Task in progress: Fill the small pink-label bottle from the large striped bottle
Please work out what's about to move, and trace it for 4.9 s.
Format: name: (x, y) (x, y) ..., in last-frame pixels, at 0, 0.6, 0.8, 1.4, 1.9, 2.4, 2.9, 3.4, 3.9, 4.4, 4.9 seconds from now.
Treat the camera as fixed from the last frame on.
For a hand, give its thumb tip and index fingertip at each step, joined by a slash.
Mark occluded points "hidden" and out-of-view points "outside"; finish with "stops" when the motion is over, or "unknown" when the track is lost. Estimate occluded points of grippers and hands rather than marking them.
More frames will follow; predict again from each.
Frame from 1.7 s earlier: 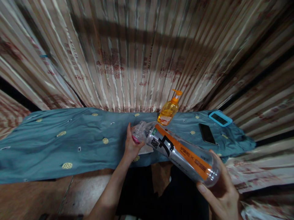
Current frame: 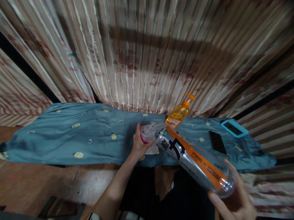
right hand: (205, 185)/(226, 163) (204, 185)/(226, 163) (205, 185)/(227, 163) (205, 185)/(227, 163) (206, 184)/(228, 163) (203, 184)/(222, 163) (205, 183)/(223, 162) (205, 183)/(224, 162) (203, 182)/(222, 159) stops

